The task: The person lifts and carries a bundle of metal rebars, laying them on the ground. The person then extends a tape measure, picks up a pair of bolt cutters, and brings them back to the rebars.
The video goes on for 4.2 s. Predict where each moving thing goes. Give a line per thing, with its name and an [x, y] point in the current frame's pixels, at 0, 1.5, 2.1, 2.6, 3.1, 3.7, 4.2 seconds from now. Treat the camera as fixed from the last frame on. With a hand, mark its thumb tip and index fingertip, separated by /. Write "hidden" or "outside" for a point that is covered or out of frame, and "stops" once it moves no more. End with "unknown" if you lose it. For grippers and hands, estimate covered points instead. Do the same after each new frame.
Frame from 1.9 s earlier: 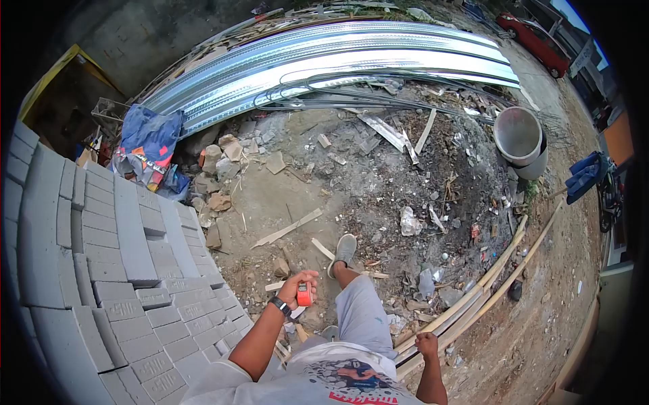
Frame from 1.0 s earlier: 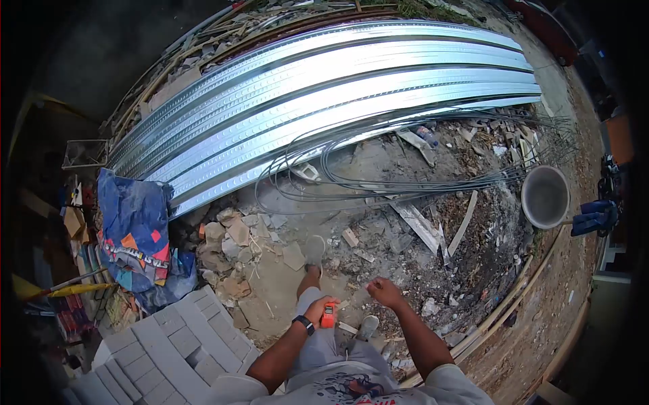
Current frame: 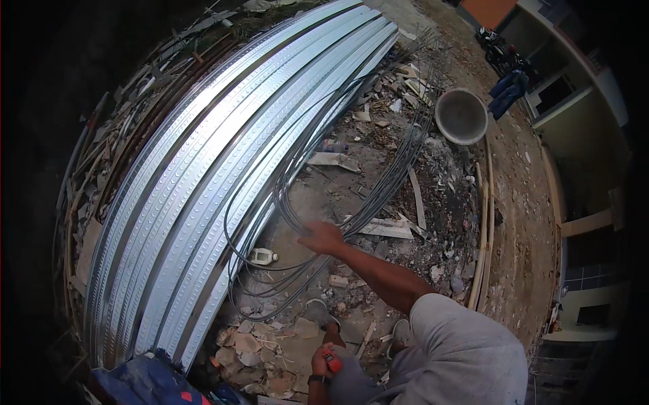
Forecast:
orange tape measure: [332, 361] [393, 329] [310, 342] [373, 342] [387, 339] [372, 332] [427, 342]
bundle of U-bent metal rebars: [377, 197] [419, 234] [408, 240] [430, 245] [442, 253] [443, 247] [473, 245]
left hand: [322, 347]/[329, 345] [381, 312]/[387, 308] [305, 319]/[303, 321] [371, 316]/[375, 318] [389, 314]/[391, 315] [367, 311]/[375, 310] [428, 318]/[432, 328]
right hand: [301, 240]/[310, 232] [358, 306]/[375, 295] [353, 315]/[361, 295] [393, 320]/[395, 297] [409, 334]/[408, 317] [405, 329]/[408, 316] [458, 332]/[457, 318]

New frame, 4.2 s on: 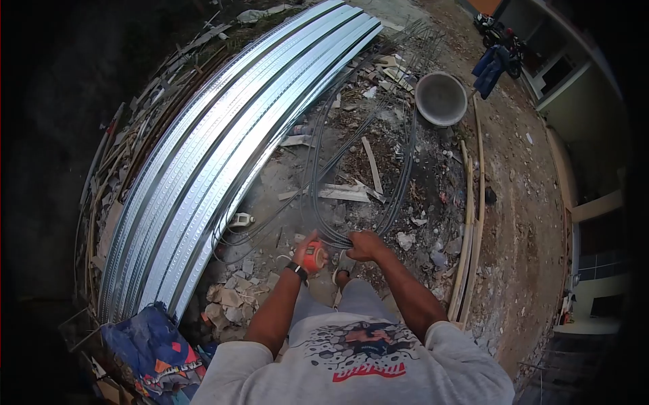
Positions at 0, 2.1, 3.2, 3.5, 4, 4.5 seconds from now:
orange tape measure: [314, 255] hidden hidden hidden [498, 326] [498, 337]
bundle of U-bent metal rebars: [400, 192] hidden [537, 297] [536, 287] [533, 282] [537, 280]

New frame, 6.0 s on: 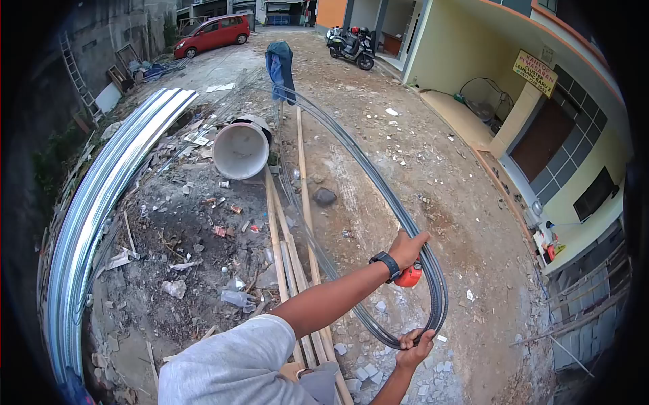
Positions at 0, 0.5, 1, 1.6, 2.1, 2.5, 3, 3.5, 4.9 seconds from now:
orange tape measure: [408, 275] [396, 272] [429, 273] [472, 348] [490, 382] outside outside outside hidden
bundle of U-bent metal rebars: [390, 197] [398, 230] [432, 232] [470, 236] [492, 293] [503, 333] [508, 372] [516, 396] [551, 404]
left hand: [426, 234]/[421, 246] [412, 247]/[404, 256] [439, 243]/[428, 251] [461, 350]/[462, 343] [487, 389]/[484, 385] outside outside outside unknown
right hand: [435, 332]/[414, 339] [430, 315]/[417, 328] [459, 303]/[447, 313] [479, 276]/[474, 286] [480, 344]/[475, 347] [493, 371]/[488, 371] [500, 382]/[500, 378] [521, 393]/[520, 389] outside

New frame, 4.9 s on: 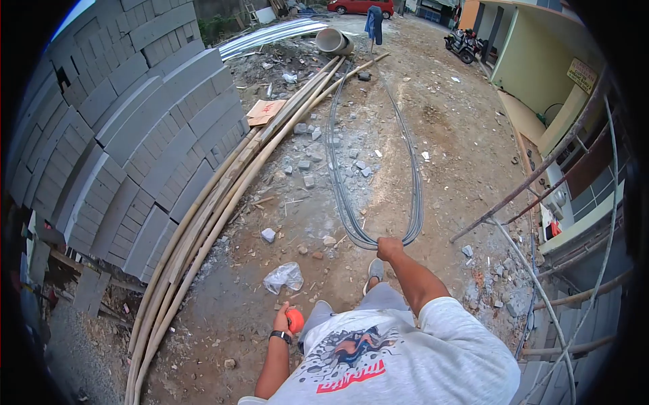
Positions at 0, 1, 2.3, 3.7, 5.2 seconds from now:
orange tape measure: [294, 320] [327, 372] [390, 233] [369, 75] [365, 39]
bundle of U-bent metal rebars: [416, 182] [420, 226] [372, 96] stops
left hand: [286, 302]/[293, 308] [326, 352]/[326, 356] [397, 223]/[399, 229] [371, 71]/[370, 74] [367, 38]/[366, 40]
right hand: [383, 251]/[382, 248] [363, 330]/[369, 318] [427, 266]/[429, 268] [410, 109]/[411, 111] [394, 58]/[394, 60]

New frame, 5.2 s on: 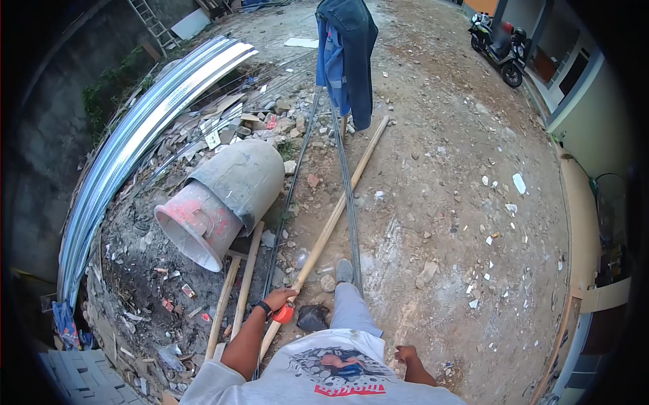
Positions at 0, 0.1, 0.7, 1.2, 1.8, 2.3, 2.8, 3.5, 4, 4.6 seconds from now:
orange tape measure: [283, 313] [289, 288] [293, 159] [293, 161] [293, 163] [291, 162] [294, 153] [299, 142] [276, 117] [245, 111]
bundle of U-bent metal rebars: [351, 208] [351, 208] [351, 208] [351, 208] [338, 144] [339, 142] [339, 124] [315, 108] [306, 95] [307, 65]
left hand: [296, 293]/[294, 296] [300, 266]/[298, 270] [294, 146]/[294, 149] [300, 151]/[296, 153] [299, 158]/[297, 159] [299, 156]/[297, 158] [297, 147]/[296, 150] [306, 132]/[301, 137] [289, 109]/[282, 118] [258, 102]/[254, 108]
right hand: [394, 351]/[395, 348] [398, 315]/[398, 316] [358, 154]/[359, 157] [333, 149]/[337, 150] [336, 154]/[341, 154] [337, 152]/[338, 151] [339, 142]/[340, 142] [337, 127]/[340, 128] [336, 118]/[337, 118] [304, 93]/[311, 95]

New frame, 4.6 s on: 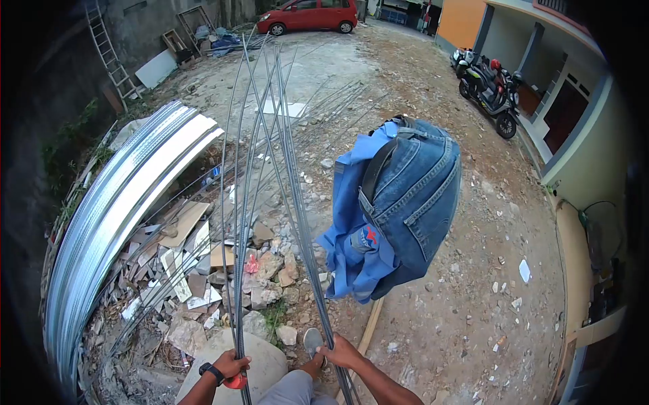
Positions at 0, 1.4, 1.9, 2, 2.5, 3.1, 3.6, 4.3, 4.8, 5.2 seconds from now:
orange tape measure: [235, 381] outside [505, 348] [503, 343] [527, 330] [524, 327] [525, 295] [510, 235] [527, 232] [536, 225]
bundle of U-bent metal rebars: [309, 258] [512, 251] [529, 245] [530, 242] [542, 259] [499, 288] stops
left hand: [247, 359]/[242, 362] [499, 379]/[474, 387] [514, 326]/[500, 334] [510, 321]/[497, 329] [529, 308]/[523, 319] [527, 313]/[520, 319] [527, 282]/[521, 288] [507, 221]/[503, 230] [520, 223]/[519, 232] [529, 221]/[527, 224]
right hand: [321, 348]/[329, 341] [545, 310]/[543, 311] [558, 284]/[557, 287] [556, 286]/[556, 288] [559, 292]/[560, 292] [543, 326]/[543, 327] [549, 308]/[548, 310] [535, 205]/[533, 207] [524, 194]/[521, 198] [489, 161]/[489, 163]

